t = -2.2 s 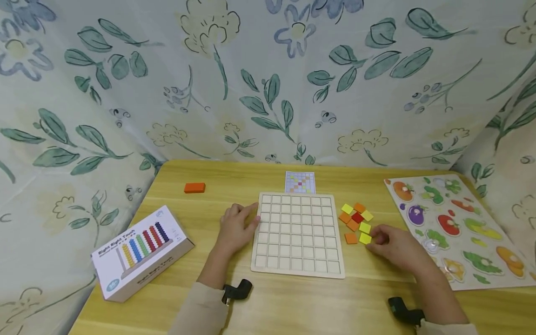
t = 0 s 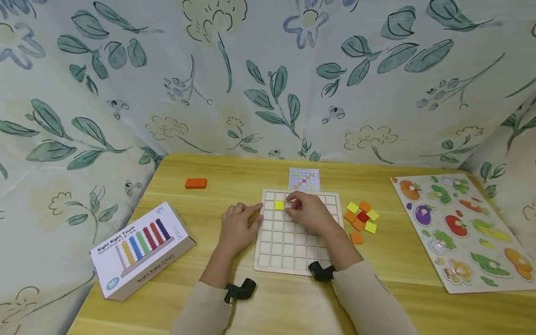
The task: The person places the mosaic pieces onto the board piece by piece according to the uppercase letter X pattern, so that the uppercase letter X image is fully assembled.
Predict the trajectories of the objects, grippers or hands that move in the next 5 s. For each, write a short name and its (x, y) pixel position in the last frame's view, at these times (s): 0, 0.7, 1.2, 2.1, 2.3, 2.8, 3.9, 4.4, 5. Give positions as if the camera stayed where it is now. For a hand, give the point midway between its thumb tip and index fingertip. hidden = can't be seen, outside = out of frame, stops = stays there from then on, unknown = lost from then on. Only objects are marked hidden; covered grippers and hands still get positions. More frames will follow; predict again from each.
orange square tile: (365, 207) (365, 206) (364, 206) (366, 204) (365, 204) (365, 202) (325, 209) stops
right hand: (290, 207) (339, 197) (373, 205) (373, 207) (373, 207) (372, 206) (332, 211) (329, 210) (339, 204)

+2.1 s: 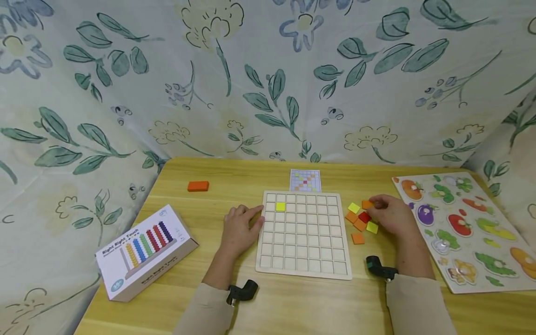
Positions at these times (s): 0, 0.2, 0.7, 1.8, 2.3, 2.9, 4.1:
orange square tile: (367, 204) (366, 204) (365, 202) (325, 209) stops
right hand: (374, 207) (374, 208) (373, 206) (332, 212) (329, 211) (340, 204) (362, 207)

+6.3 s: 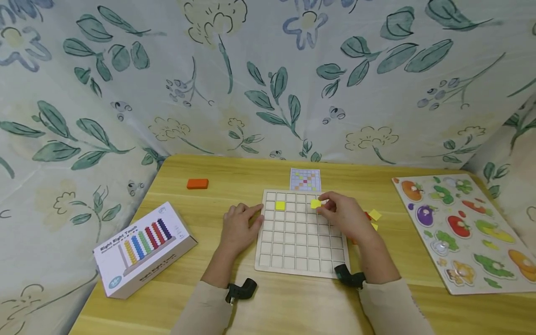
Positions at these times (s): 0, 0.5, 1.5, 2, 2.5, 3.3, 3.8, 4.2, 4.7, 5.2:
yellow square tile: (316, 204) (299, 211) (291, 215) stops
right hand: (322, 207) (306, 214) (296, 218) (296, 218) (313, 209) (356, 209) (356, 218) stops

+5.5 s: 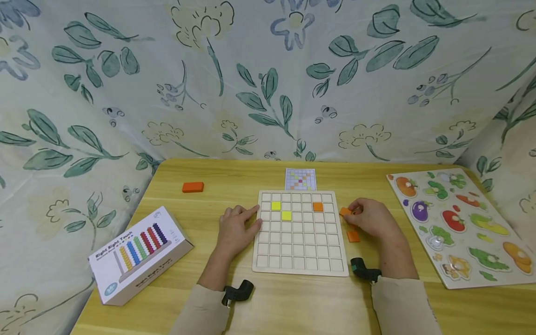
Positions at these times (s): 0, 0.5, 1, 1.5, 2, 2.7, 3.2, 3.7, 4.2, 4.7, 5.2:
orange square tile: (345, 212) (344, 211) (333, 206) (330, 205) (315, 214) (305, 218) stops
right hand: (352, 216) (351, 214) (339, 210) (334, 209) (321, 217) (312, 221) (312, 221) (312, 219) (312, 219) (328, 214) (357, 211)

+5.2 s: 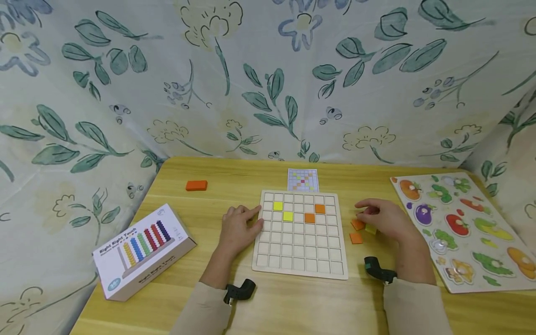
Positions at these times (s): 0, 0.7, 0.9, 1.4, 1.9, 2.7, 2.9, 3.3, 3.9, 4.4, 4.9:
red square tile: hidden (362, 216) (361, 216) (361, 215) (358, 213) (339, 213) (332, 215) (319, 219) (302, 227) stops
right hand: (360, 213) (371, 217) (369, 217) (369, 217) (366, 216) (346, 217) (339, 218) (327, 223) (309, 230) stops

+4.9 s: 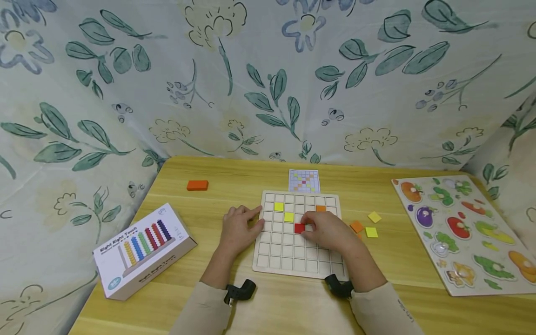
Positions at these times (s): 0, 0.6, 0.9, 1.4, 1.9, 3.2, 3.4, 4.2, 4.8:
orange square tile: (356, 226) (356, 226) (356, 226) (356, 226) (356, 226) (355, 221) (354, 220) (337, 218) (322, 219)
right hand: (306, 231) (319, 223) (335, 216) (351, 212) (361, 219) (363, 223) (362, 223) (343, 222) (330, 223)

